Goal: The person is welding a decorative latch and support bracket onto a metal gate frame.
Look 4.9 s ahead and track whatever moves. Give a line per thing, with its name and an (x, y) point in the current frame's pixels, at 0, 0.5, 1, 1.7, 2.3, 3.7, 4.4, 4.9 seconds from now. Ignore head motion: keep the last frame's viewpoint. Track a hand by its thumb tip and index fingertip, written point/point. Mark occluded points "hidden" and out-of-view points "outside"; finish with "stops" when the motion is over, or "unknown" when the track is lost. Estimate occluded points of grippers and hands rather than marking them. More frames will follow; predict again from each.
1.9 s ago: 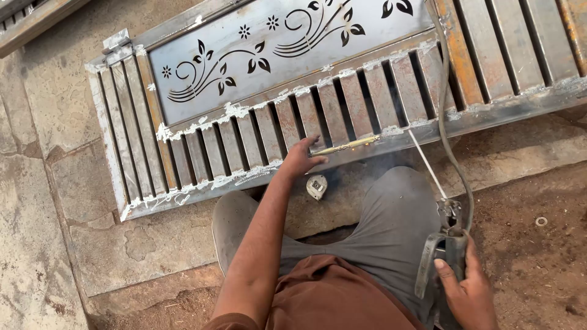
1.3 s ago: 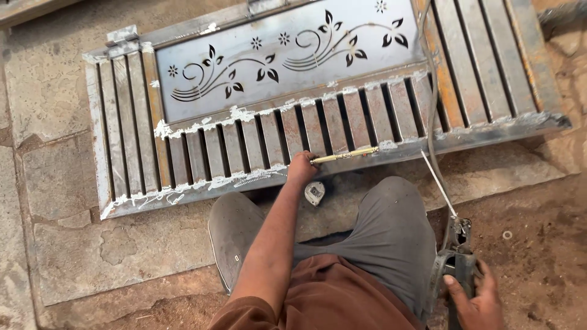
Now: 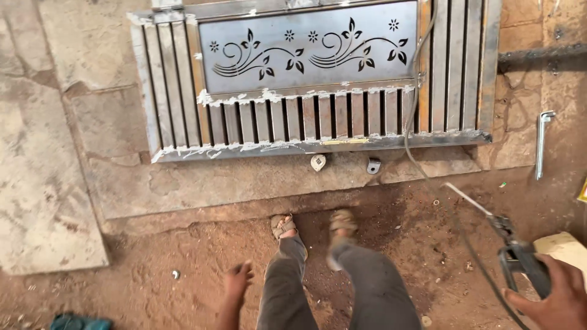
welding electrode holder with rod and cable: (523, 258) (512, 181) (456, 146) (400, 112) (387, 111) (386, 110) (393, 111) (391, 120)
left hand: (248, 262)/(250, 265) (334, 229)/(335, 239) (371, 172)/(367, 178) (337, 149)/(339, 153) (337, 148)/(341, 153) (338, 149)/(331, 163) stops
right hand: (502, 293)/(535, 255) (519, 206)/(519, 162) unknown

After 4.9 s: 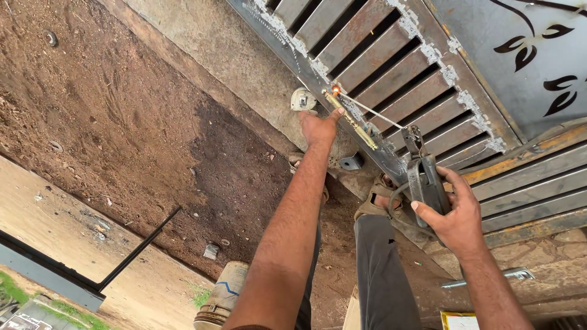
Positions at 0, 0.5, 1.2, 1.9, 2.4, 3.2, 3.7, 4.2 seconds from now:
welding electrode holder with rod and cable: (427, 181) (424, 182) (455, 234) (290, 209) (293, 202) (291, 198) (294, 197) (292, 205)
left hand: (342, 111)/(314, 114) (342, 111)/(312, 114) (348, 109)/(325, 111) (299, 221)/(294, 221) (290, 218)/(286, 216) stops
right hand: (416, 204)/(437, 169) (413, 204)/(435, 171) (430, 245)/(459, 205) (288, 224)/(301, 197) (290, 210)/(304, 188) (288, 205)/(302, 183) (291, 205)/(305, 183) (290, 213)/(301, 190)

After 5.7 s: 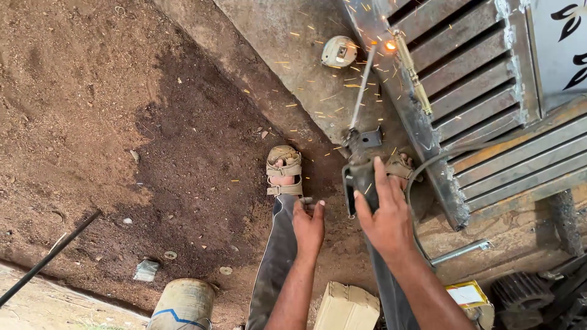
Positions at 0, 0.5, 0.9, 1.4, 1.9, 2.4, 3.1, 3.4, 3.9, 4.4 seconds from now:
welding electrode holder with rod and cable: (363, 181) (382, 214) (384, 217) (557, 208) outside (577, 125) (571, 125) (573, 125) (556, 158) (541, 163)
left hand: (321, 203)/(310, 200) (344, 201)/(340, 199) (346, 204)/(347, 203) (441, 174)/(435, 177) (401, 81)/(393, 90) (401, 80)/(390, 95) (403, 78)/(363, 65) (406, 77)/(371, 66) (414, 73)/(383, 60) (411, 74)/(376, 61)
right hand: (360, 192)/(384, 155) (381, 236)/(397, 202) (383, 235)/(409, 201) (524, 249)/(566, 193) (583, 174)/outside (570, 158)/(571, 111) (570, 154)/(568, 113) (567, 152)/(568, 111) (556, 182)/(560, 141) (538, 183)/(541, 148)

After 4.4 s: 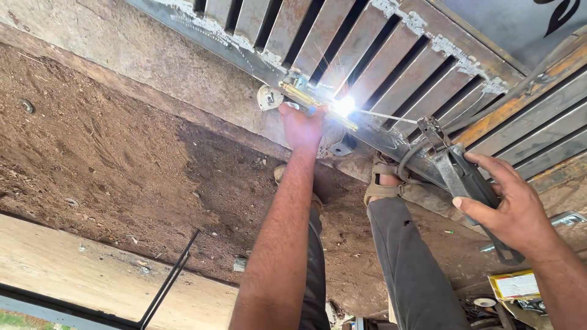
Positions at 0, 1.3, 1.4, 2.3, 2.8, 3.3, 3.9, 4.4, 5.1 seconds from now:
welding electrode holder with rod and cable: (465, 176) (479, 259) (458, 293) (332, 226) (332, 221) (331, 221) (331, 224) (349, 255) (411, 223)
left hand: (326, 108)/(291, 108) (327, 119)/(294, 116) (326, 140)/(297, 135) (307, 234)/(305, 230) (310, 236)/(306, 231) (311, 237)/(306, 231) (310, 237)/(305, 231) (334, 271)/(340, 267) (312, 115)/(311, 115)
right hand: (458, 202)/(469, 157) (457, 281)/(482, 244) (445, 305)/(461, 272) (331, 244)/(346, 218) (332, 236)/(344, 212) (331, 237)/(342, 212) (330, 237)/(341, 215) (342, 279)/(362, 247) (398, 244)/(425, 214)

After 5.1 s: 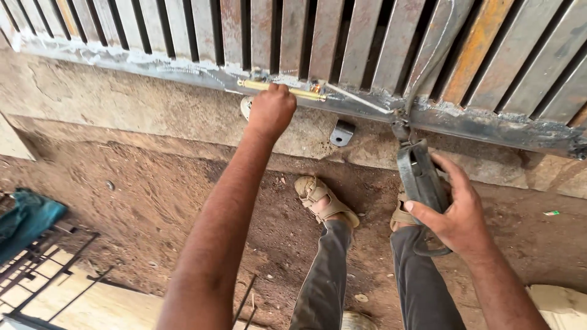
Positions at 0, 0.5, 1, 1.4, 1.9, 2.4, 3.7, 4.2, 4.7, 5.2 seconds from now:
welding electrode holder with rod and cable: (419, 174) (409, 172) (407, 169) (406, 170) (407, 170) (404, 171) (539, 167) (540, 174) stops
small steel L-bracket with a hole: (342, 134) (342, 134) (342, 134) (342, 134) (342, 134) (342, 134) (350, 138) (372, 119) stops
left hand: (284, 101)/(284, 101) (281, 95)/(277, 91) (284, 96)/(276, 93) (283, 95)/(275, 91) (283, 96)/(275, 94) (286, 96)/(275, 92) (346, 147)/(342, 143) (338, 153)/(333, 141) (352, 145)/(346, 135) (357, 150)/(350, 138)
right hand: (410, 205)/(435, 158) (406, 193)/(421, 152) (403, 191)/(417, 150) (400, 191)/(418, 147) (399, 192)/(419, 148) (395, 193)/(418, 147) (489, 183)/(499, 171) (377, 132)/(375, 127) (376, 130)/(376, 123) (376, 126)/(379, 123)

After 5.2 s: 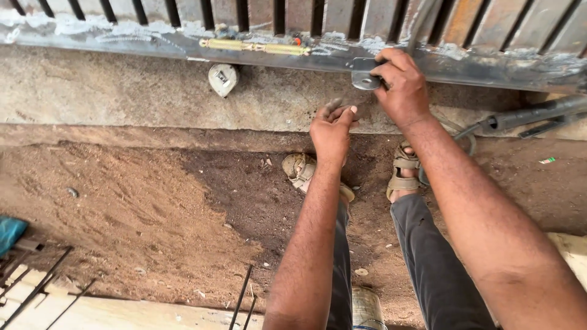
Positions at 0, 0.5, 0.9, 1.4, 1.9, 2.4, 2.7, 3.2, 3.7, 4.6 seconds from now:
small steel L-bracket with a hole: (366, 74) (339, 75) (337, 76) (336, 71) (335, 71) (335, 79) (359, 115) (465, 146) (582, 42) outside
left hand: (352, 110)/(341, 99) (334, 88)/(328, 79) (338, 91)/(331, 79) (344, 89)/(340, 85) (342, 88)/(342, 79) (329, 95)/(326, 86) (344, 124)/(338, 113) (445, 139)/(431, 130) (544, 35)/(530, 37) outside
right hand: (369, 80)/(373, 75) (345, 82)/(347, 74) (350, 87)/(336, 63) (349, 82)/(334, 61) (349, 80)/(336, 60) (346, 93)/(339, 68) (435, 153)/(437, 143) (458, 259)/(459, 248) outside unknown

